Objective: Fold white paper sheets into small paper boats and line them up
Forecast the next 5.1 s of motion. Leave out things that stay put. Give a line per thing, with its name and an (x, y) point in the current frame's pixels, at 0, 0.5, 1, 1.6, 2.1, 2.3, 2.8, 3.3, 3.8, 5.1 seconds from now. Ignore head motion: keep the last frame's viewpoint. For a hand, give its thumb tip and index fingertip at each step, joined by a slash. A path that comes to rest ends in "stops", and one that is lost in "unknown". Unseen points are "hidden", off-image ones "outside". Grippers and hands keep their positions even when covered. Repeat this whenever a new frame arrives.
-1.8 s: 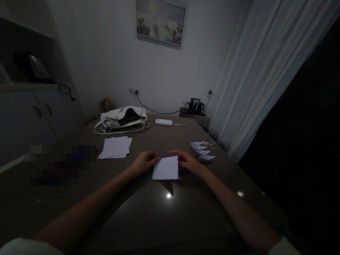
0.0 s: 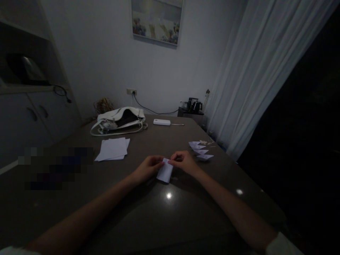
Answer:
white paper sheet: (165, 171) (164, 170) (161, 166) (161, 164) (162, 164) (162, 163) stops
left hand: (168, 163)/(169, 162) (166, 162)/(168, 160) (163, 159)/(166, 154) (163, 157)/(165, 152) (163, 157)/(165, 152) (162, 156)/(164, 151) (161, 157)/(164, 150) (163, 156)/(164, 150) (162, 157)/(163, 150) (161, 156)/(161, 149)
right hand: (168, 162)/(172, 162) (168, 162)/(171, 163) (168, 161)/(170, 159) (168, 158)/(170, 160) (170, 157)/(172, 161) (170, 157)/(171, 158) (171, 156)/(172, 157) (169, 158)/(171, 159) (168, 158)/(169, 163) (165, 167)/(167, 174)

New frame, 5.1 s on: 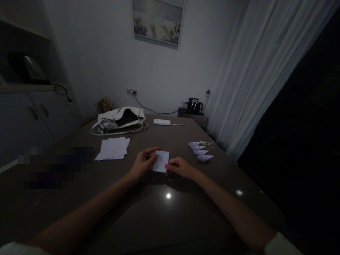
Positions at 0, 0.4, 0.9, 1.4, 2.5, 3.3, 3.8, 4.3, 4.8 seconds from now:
white paper sheet: (161, 161) (161, 161) (161, 159) (169, 159) (168, 162) (167, 163) (168, 164) (168, 162) (167, 166)
left hand: (161, 155)/(161, 149) (160, 155)/(160, 149) (159, 153)/(160, 147) (169, 165)/(166, 172) (172, 173)/(168, 179) (161, 170)/(160, 171) (168, 168)/(168, 166) (167, 162)/(170, 160) (164, 159)/(166, 156)
right hand: (165, 166)/(167, 173) (165, 168)/(167, 174) (166, 169)/(167, 175) (168, 163)/(169, 174) (174, 153)/(181, 170) (170, 159)/(167, 157) (169, 164)/(168, 163) (171, 160)/(168, 153) (174, 163)/(170, 162)

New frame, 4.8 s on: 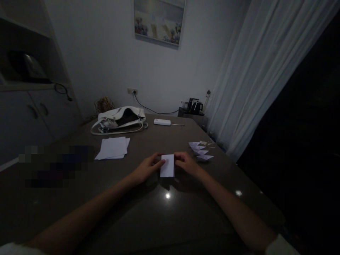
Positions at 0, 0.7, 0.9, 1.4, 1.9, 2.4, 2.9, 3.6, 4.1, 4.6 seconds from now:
white paper sheet: (167, 166) (170, 176) (167, 172) (164, 174) stops
left hand: (165, 159)/(166, 156) (168, 167)/(170, 161) (164, 166)/(166, 159) (159, 167)/(159, 159) (159, 172)/(157, 161) (156, 170)/(161, 168) (159, 173)/(162, 174) stops
right hand: (174, 162)/(170, 162) (168, 168)/(163, 169) (171, 161)/(164, 161) (175, 166)/(166, 167) (166, 177)/(163, 169) stops

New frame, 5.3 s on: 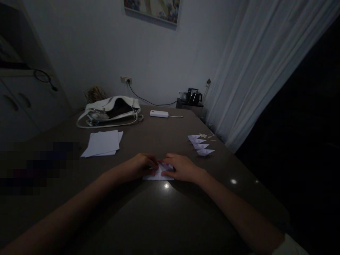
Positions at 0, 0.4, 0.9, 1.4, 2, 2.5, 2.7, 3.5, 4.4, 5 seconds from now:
left hand: (155, 172)/(159, 173) (155, 172)/(158, 174) (155, 172)/(158, 174) (155, 172)/(158, 174) (155, 171)/(158, 168) (150, 169)/(157, 166) (148, 169)/(158, 165) (147, 170)/(146, 173) (156, 168)/(162, 166) (154, 170)/(161, 170)
right hand: (163, 175)/(161, 165) (163, 175)/(161, 165) (163, 175)/(161, 165) (158, 171)/(161, 166) (158, 172)/(160, 164) (158, 172)/(159, 164) (158, 172)/(159, 164) (158, 172)/(161, 165) (166, 163)/(171, 160) (164, 164)/(167, 159)

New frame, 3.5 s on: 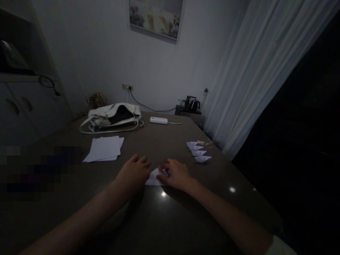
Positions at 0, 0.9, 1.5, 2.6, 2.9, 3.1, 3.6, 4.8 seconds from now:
left hand: (146, 176)/(145, 179) (156, 173)/(161, 171) (154, 176)/(160, 176) (154, 176)/(157, 178) (155, 176)/(158, 180) (155, 176)/(158, 178) (155, 178)/(160, 183) (161, 178)/(157, 183)
right hand: (157, 177)/(160, 170) (165, 168)/(170, 166) (163, 170)/(166, 165) (164, 178)/(164, 177) (163, 182)/(163, 179) (164, 181)/(162, 178) (164, 181)/(163, 179) (164, 169)/(162, 170)

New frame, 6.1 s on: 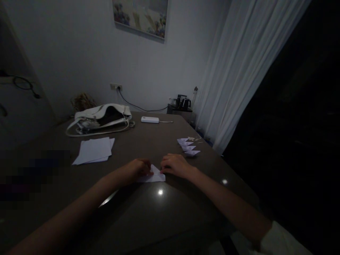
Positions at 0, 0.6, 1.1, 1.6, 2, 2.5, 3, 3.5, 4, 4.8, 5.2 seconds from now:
left hand: (153, 173)/(149, 178) (148, 175)/(153, 177) (146, 183)/(152, 177) (147, 181)/(152, 177) (146, 182)/(152, 177) (149, 180)/(152, 174) (152, 182)/(155, 174) (152, 174)/(155, 176) (150, 171)/(154, 172) (151, 172)/(153, 171) (154, 172)/(155, 175)
right hand: (161, 173)/(164, 170) (166, 171)/(165, 169) (159, 183)/(152, 172) (162, 181)/(155, 175) (167, 180)/(157, 173) (164, 176)/(156, 174) (165, 174)/(160, 175) (161, 174)/(158, 172) (155, 173)/(155, 172) (158, 173)/(158, 169) (162, 173)/(162, 168)

